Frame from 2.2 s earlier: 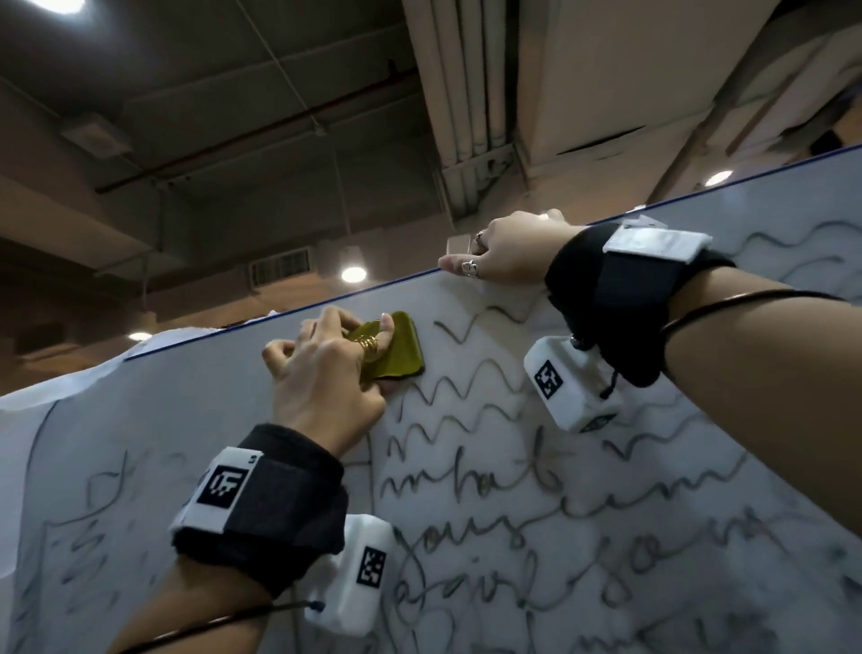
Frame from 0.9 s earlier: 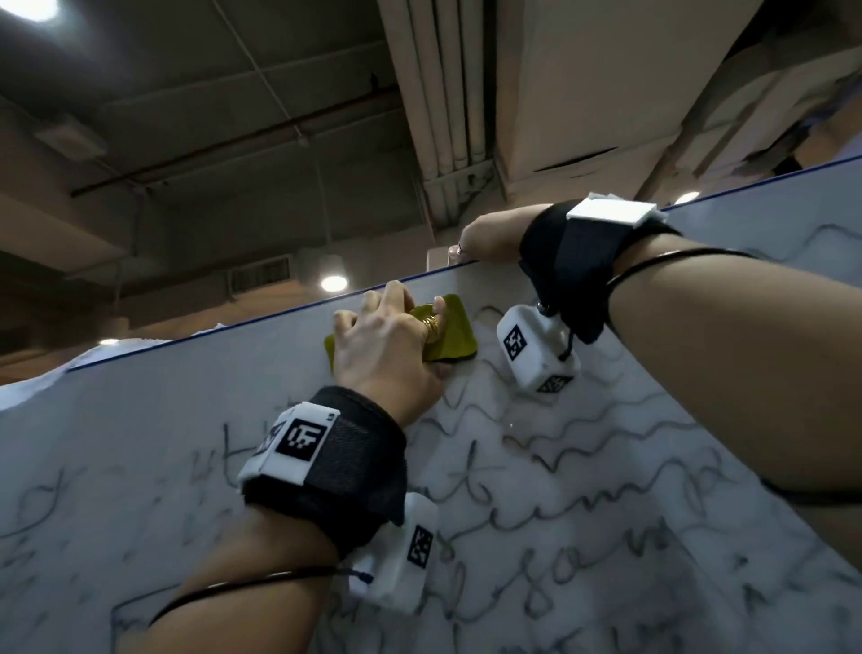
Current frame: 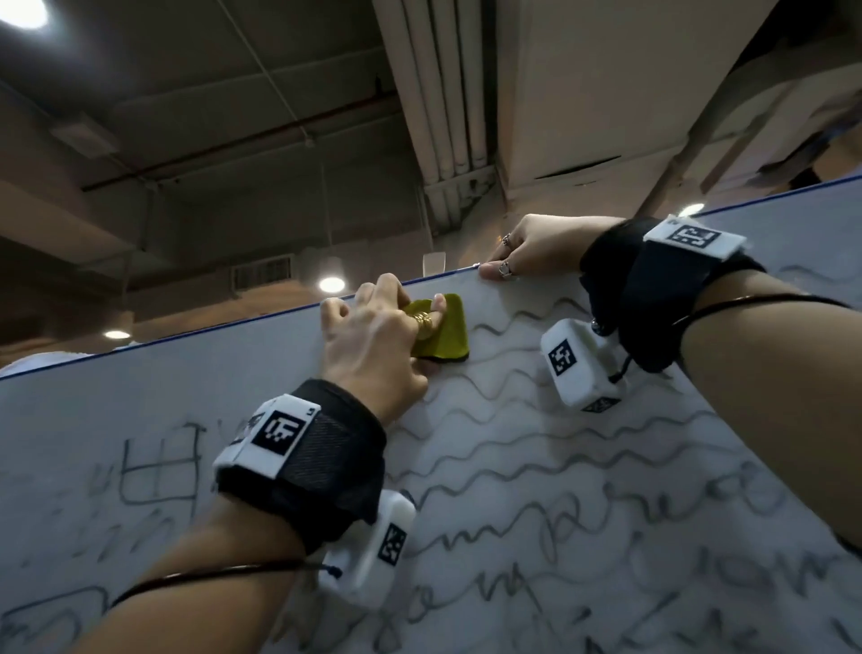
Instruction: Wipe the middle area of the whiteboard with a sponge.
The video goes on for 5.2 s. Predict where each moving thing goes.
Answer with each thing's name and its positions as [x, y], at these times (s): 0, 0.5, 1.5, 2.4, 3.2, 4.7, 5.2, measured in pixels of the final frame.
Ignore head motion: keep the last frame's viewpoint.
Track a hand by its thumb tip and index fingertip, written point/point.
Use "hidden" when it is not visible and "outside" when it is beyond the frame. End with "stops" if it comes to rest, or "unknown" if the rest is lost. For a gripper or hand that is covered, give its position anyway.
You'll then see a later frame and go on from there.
yellow sponge eraser: [412, 332] [424, 324] [532, 312] [629, 296] [721, 288] [760, 272] outside
left hand: [432, 352]/[452, 293] [461, 334]/[484, 274] [580, 329]/[593, 260] [689, 310]/[694, 235] [790, 300]/[801, 230] [830, 297]/[837, 236] outside
right hand: [475, 271]/[490, 280] [476, 264]/[478, 271] [596, 252]/[593, 234] [717, 198]/[744, 222] [840, 197]/[843, 188] outside outside

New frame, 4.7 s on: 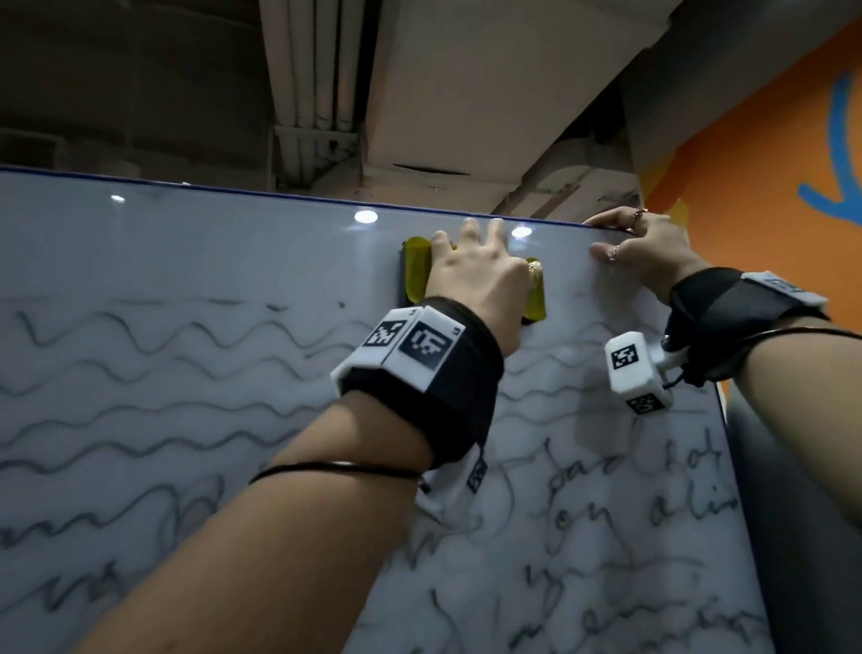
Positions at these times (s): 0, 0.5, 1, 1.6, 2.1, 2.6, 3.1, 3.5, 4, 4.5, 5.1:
yellow sponge eraser: [471, 281] [558, 299] [309, 289] [248, 270] [205, 299] [21, 294] outside outside outside hidden hidden
left hand: [507, 314]/[527, 266] [599, 323]/[611, 286] [345, 331]/[362, 266] [296, 310]/[310, 230] [245, 333]/[284, 257] [40, 341]/[107, 260] outside outside outside unknown
right hand: [592, 246]/[583, 222] [612, 255]/[596, 216] [609, 257]/[581, 223] [436, 204]/[433, 206] [416, 205]/[417, 210] [252, 205]/[260, 197] [119, 179]/[149, 170] outside outside outside unknown

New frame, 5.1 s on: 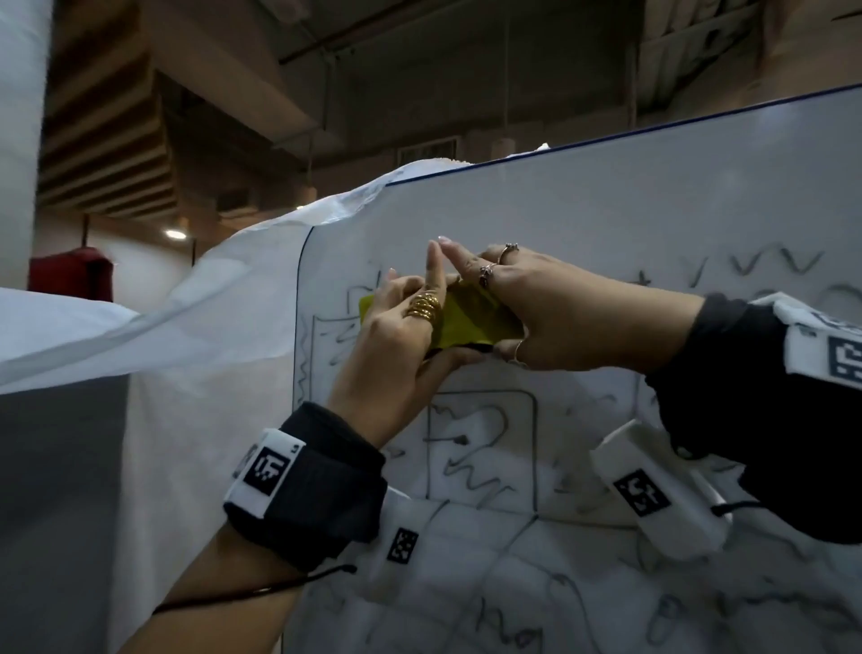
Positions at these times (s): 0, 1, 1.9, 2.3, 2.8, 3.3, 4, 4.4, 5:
yellow sponge eraser: [447, 314] [444, 284] [383, 277] [317, 306] [297, 313] [365, 316] [460, 302] [424, 319] [484, 325]
left hand: [491, 338]/[428, 242] [292, 378]/[313, 375] [283, 390]/[303, 373] [290, 387]/[305, 373] [272, 388]/[318, 378] [268, 391]/[307, 370] [287, 380]/[308, 367] [290, 386]/[306, 368] [318, 371]/[282, 349]
right hand: [486, 343]/[443, 225] [447, 332]/[436, 280] [377, 307]/[367, 260] [319, 334]/[315, 298] [294, 338]/[297, 309] [359, 339]/[358, 300] [453, 341]/[456, 276] [410, 355]/[425, 286] [472, 367]/[488, 292]

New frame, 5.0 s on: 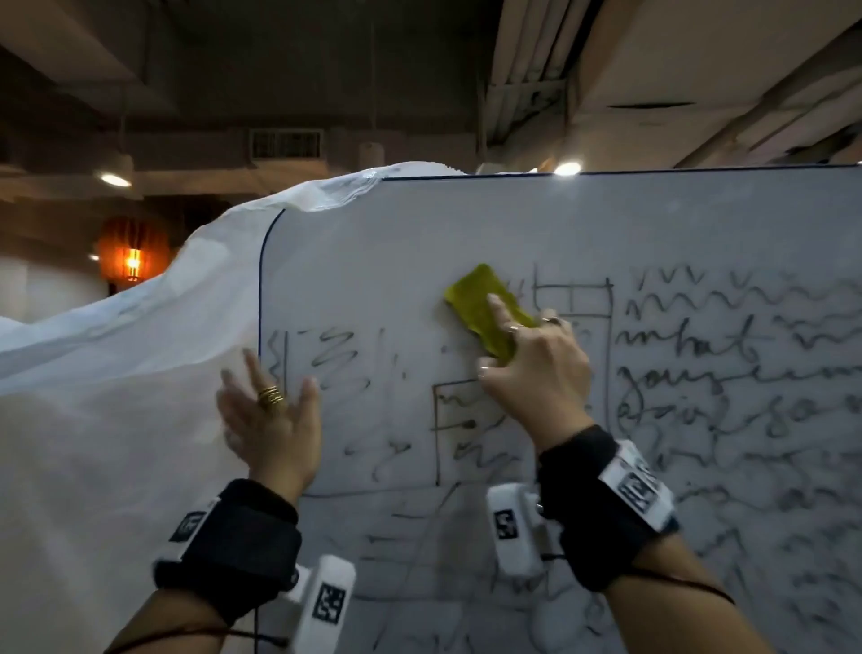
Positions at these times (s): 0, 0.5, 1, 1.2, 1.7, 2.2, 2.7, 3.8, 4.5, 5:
yellow sponge eraser: [496, 317] [564, 327] [614, 318] [581, 303] [575, 319] [623, 307] [632, 298] [701, 308] [776, 315] [794, 321]
left hand: [309, 370]/[248, 348] [452, 310]/[450, 267] [461, 322]/[449, 280] [470, 320]/[450, 284] [506, 269]/[478, 255] [540, 213]/[534, 177] [544, 217]/[519, 195] [595, 237]/[521, 185] stops
right hand: [487, 355]/[496, 289] [547, 361]/[565, 292] [598, 355]/[610, 286] [562, 337]/[579, 270] [563, 361]/[570, 298] [606, 334]/[621, 277] [631, 355]/[632, 296] [686, 338]/[700, 290] [748, 329]/[781, 300] [762, 336]/[796, 303]

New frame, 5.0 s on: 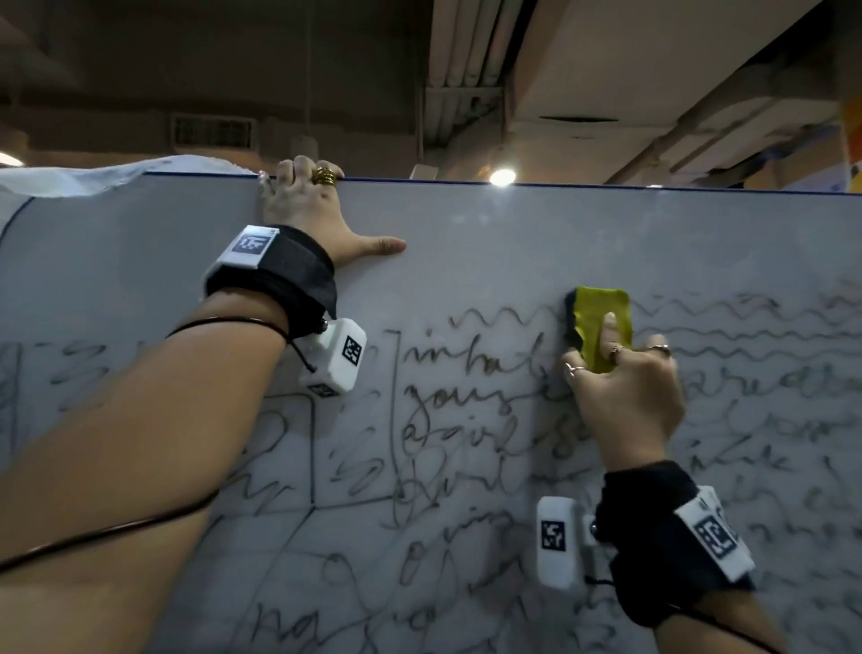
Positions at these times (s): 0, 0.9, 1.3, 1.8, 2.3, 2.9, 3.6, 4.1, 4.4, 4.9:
yellow sponge eraser: [599, 338] [523, 345] [443, 357] [463, 361] [578, 343] [599, 343] [613, 335] [643, 331] [638, 358] [671, 334]
left hand: [402, 240]/[330, 176] [415, 236]/[327, 175] [414, 238]/[326, 179] [417, 241]/[332, 183] [510, 210]/[511, 174] [530, 210]/[528, 175] [529, 213]/[531, 168] [527, 217]/[533, 173] [527, 211]/[533, 171] [535, 213]/[533, 170]
right hand: [567, 354]/[606, 319] [503, 374]/[520, 312] [422, 394]/[435, 322] [439, 393]/[456, 325] [551, 349]/[585, 308] [583, 365]/[599, 306] [586, 340]/[607, 291] [622, 332]/[639, 294] [617, 356]/[639, 318] [649, 333]/[670, 295]

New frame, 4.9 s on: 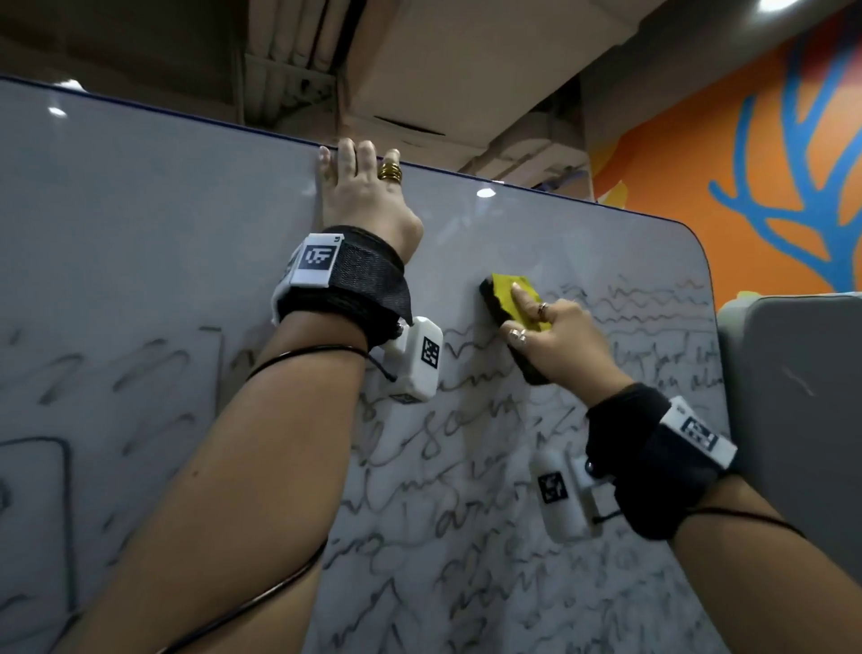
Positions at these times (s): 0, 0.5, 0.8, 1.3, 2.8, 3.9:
yellow sponge eraser: [519, 321] [535, 334] [540, 343] [589, 329] [630, 308] [632, 318]
left hand: [391, 190]/[387, 143] [407, 196]/[399, 149] [429, 215]/[409, 148] [523, 280]/[532, 244] [546, 293]/[516, 257] [595, 312]/[580, 274]
right hand: [501, 321]/[515, 285] [518, 339]/[530, 293] [521, 354]/[533, 301] [574, 334]/[579, 290] [617, 324]/[623, 281] [624, 339]/[627, 292]

